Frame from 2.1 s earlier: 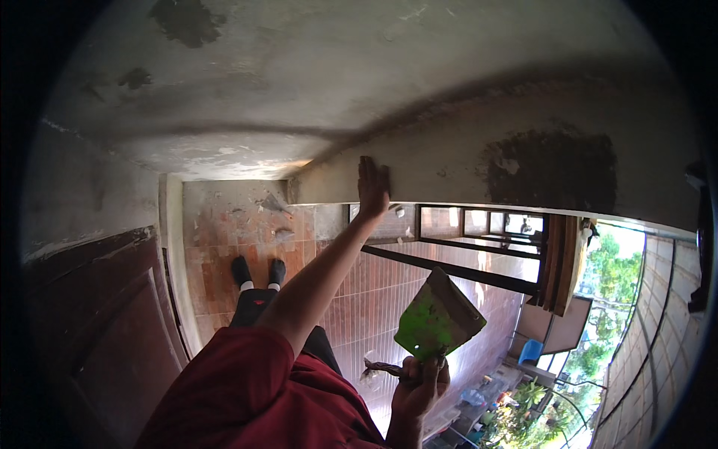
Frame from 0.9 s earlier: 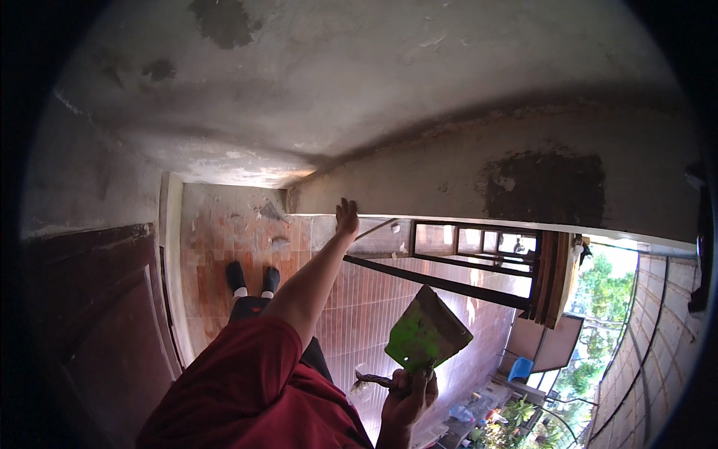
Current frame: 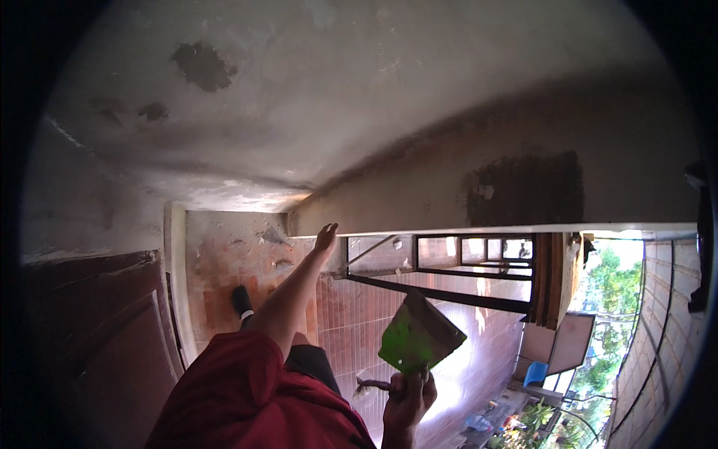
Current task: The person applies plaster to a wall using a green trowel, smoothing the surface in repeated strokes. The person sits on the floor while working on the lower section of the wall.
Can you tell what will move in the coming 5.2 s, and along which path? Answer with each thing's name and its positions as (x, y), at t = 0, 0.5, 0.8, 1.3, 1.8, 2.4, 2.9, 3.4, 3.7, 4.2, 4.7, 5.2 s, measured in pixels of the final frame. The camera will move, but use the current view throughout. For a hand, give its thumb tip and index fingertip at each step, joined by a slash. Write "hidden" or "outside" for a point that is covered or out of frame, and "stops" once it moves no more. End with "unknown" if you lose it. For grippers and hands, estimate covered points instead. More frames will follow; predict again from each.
green plastic plaster spreader: (420, 335) (376, 295) (370, 295) (358, 315) hidden hidden (315, 319) (354, 295) (368, 286) (342, 291) (314, 295) (311, 302)
twisted plastic bag of plaster: (375, 385) (357, 361) (380, 355) (389, 345) hidden hidden (363, 353) (404, 342) (417, 358) (448, 332) (599, 243) (523, 257)
left hand: (337, 223)/(334, 222) (280, 293)/(287, 301) (331, 329)/(332, 299) (359, 360)/(357, 344) (332, 333)/(333, 328) (329, 330)/(331, 316) (306, 345)/(309, 329) (339, 322)/(343, 301) (347, 313)/(356, 291) (329, 327)/(333, 300) (304, 336)/(306, 310) (300, 343)/(301, 312)
right hand: (416, 371)/(411, 378) (387, 339)/(382, 341) (393, 326)/(387, 329) (385, 323)/(372, 321) (399, 335)/(392, 344) (382, 349)/(372, 357) (361, 351)/(351, 346) (411, 335)/(392, 331) (408, 363)/(411, 339) (434, 350)/(440, 317) (590, 238)/(620, 226) (504, 249)/(558, 223)

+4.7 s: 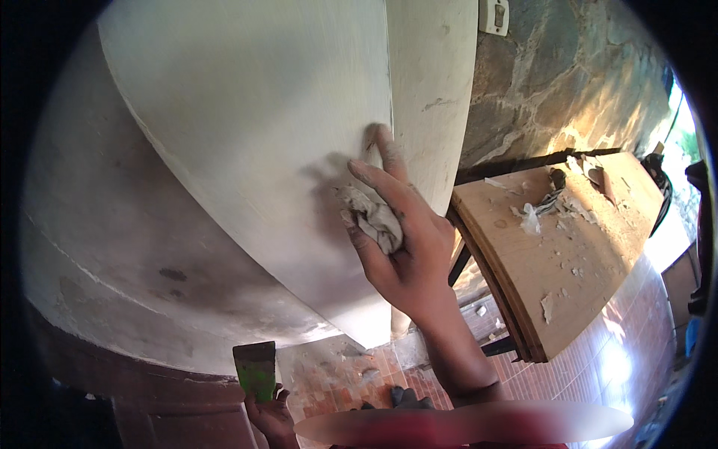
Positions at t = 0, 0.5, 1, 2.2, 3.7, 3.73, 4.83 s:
green plastic plaster spreader: (256, 369) (257, 374) (255, 384) (299, 366) (295, 363) (296, 365) (398, 364)
twisted plastic bag of plaster: (374, 218) (317, 302) (333, 295) (319, 411) (253, 413) (250, 412) (333, 357)
left hand: (246, 391)/(255, 379) (246, 396)/(255, 381) (245, 406)/(254, 392) (286, 395)/(304, 380) (234, 381)/(258, 392) (234, 381)/(255, 393) (335, 352)/(327, 349)
right hand: (358, 227)/(356, 168) (313, 303)/(296, 255) (325, 293)/(346, 244) (321, 417)/(318, 404) (305, 384)/(300, 384) (307, 387)/(302, 386) (402, 372)/(404, 369)

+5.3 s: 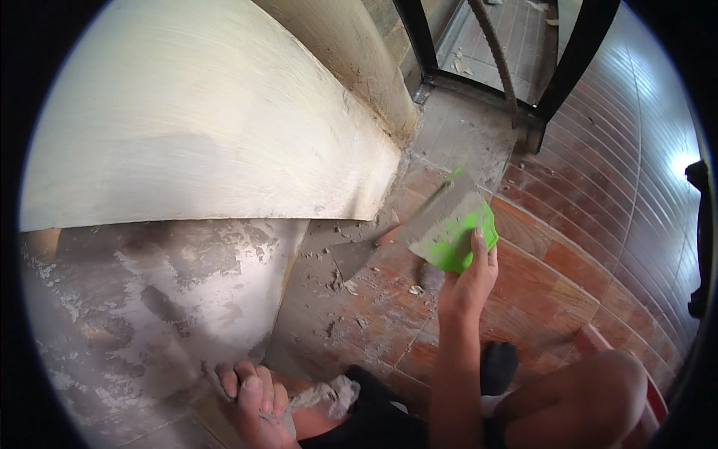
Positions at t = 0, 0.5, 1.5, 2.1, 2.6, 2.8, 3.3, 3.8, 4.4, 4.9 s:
green plastic plaster spreader: (453, 223) (429, 227) (275, 311) (219, 356) (221, 378) (222, 378) (218, 375) (220, 373) (222, 375) (223, 380)
twisted plastic bag of plaster: (289, 404) (303, 396) (282, 415) (287, 414) (289, 424) (290, 426) (286, 423) (284, 419) (285, 423) (285, 428)
left hand: (247, 380)/(233, 383) (260, 384)/(242, 396) (255, 397)/(246, 398) (229, 393)/(229, 390) (231, 418)/(236, 409) (238, 417)/(231, 413) (246, 409)/(233, 400) (222, 412)/(225, 402) (228, 409)/(230, 407) (231, 411)/(236, 408)
right hand: (481, 225)/(478, 216) (452, 234)/(446, 225) (300, 325)/(293, 316) (341, 201)/(360, 161) (247, 212)/(282, 142) (262, 211)/(303, 150) (295, 149)/(339, 106) (325, 127)/(366, 104) (257, 184)/(316, 138) (193, 218)/(249, 138)

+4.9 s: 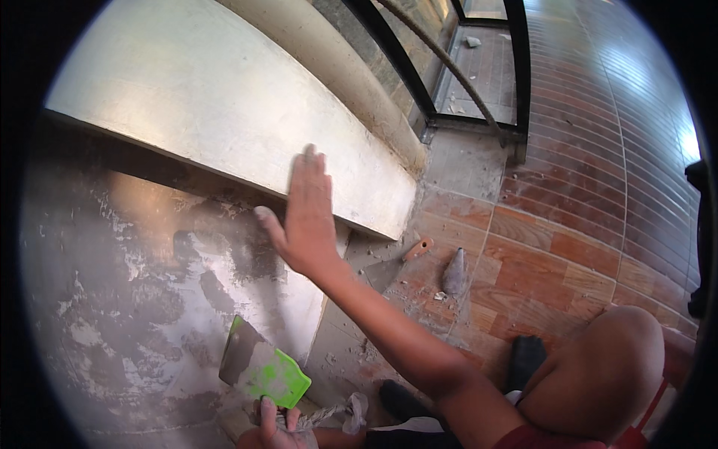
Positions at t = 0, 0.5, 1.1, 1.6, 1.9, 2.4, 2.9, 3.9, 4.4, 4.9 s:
green plastic plaster spreader: (260, 365) (282, 331) (395, 206) (328, 173) (315, 201) (376, 212) (378, 174) (372, 202) (379, 194) (329, 162)
twisted plastic bag of plaster: (314, 419) (310, 397) (334, 384) (320, 395) (323, 396) (330, 392) (273, 386) (291, 369) (299, 376) (275, 384)
left hand: (262, 397)/(268, 394) (279, 370)/(277, 383) (295, 345)/(299, 347) (276, 361)/(284, 360) (276, 363)/(284, 363) (287, 355)/(291, 355) (269, 367)/(270, 339) (280, 368)/(305, 350) (291, 374)/(295, 359) (254, 364)/(271, 348)
right hand: (262, 211)/(306, 159) (340, 293)/(317, 287) (397, 233)/(395, 224) (344, 214)/(333, 169) (323, 245)/(311, 199) (387, 232)/(391, 210) (380, 198)/(382, 170) (379, 229)/(377, 199) (386, 217)/(389, 192) (339, 201)/(322, 161)

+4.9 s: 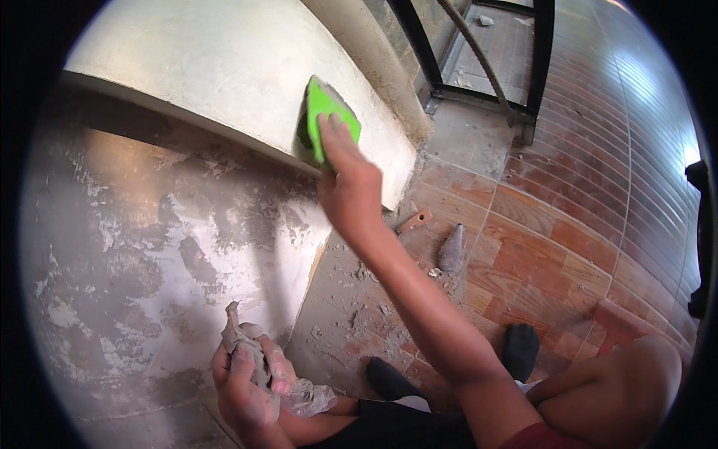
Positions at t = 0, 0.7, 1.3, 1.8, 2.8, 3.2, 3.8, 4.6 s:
green plastic plaster spreader: (330, 118) (376, 140) (305, 184) (320, 124) (332, 175) (369, 155) (289, 177) (286, 158)
twisted plastic bag of plaster: (260, 368) (269, 364) (262, 374) (260, 385) stops
left hand: (237, 345)/(255, 326) (242, 338)/(264, 320) (226, 347)/(251, 340) (221, 358)/(243, 339) (219, 354)/(240, 341) (223, 354)/(245, 343) (224, 354)/(244, 340) (222, 357)/(239, 340)
right hand: (338, 162)/(323, 115) (378, 182)/(376, 134) (314, 229)/(295, 186) (326, 177)/(314, 126) (340, 213)/(322, 178) (377, 203)/(374, 155) (308, 221)/(279, 177) (294, 204)/(264, 165)

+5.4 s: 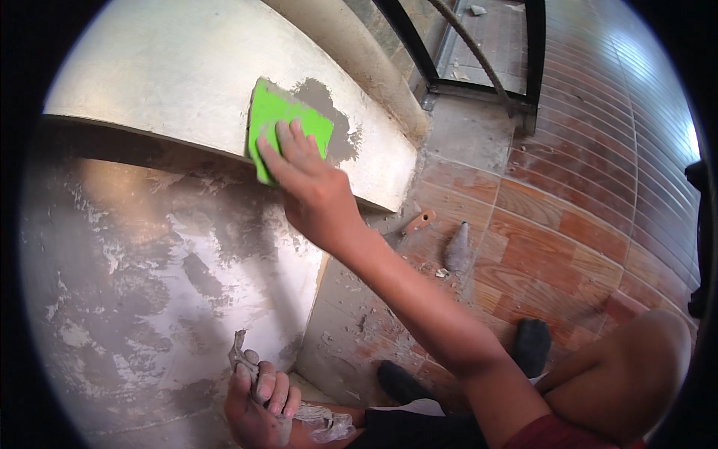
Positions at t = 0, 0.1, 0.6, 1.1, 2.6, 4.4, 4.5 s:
green plastic plaster spreader: (286, 128) (279, 155) (362, 120) (296, 177) (385, 122) (337, 155) (329, 181)
right hand: (292, 179)/(263, 141) (285, 208)/(253, 171) (360, 151)/(357, 111) (309, 221)/(280, 190) (393, 157)/(391, 122) (340, 199)/(326, 161) (339, 223)/(321, 189)

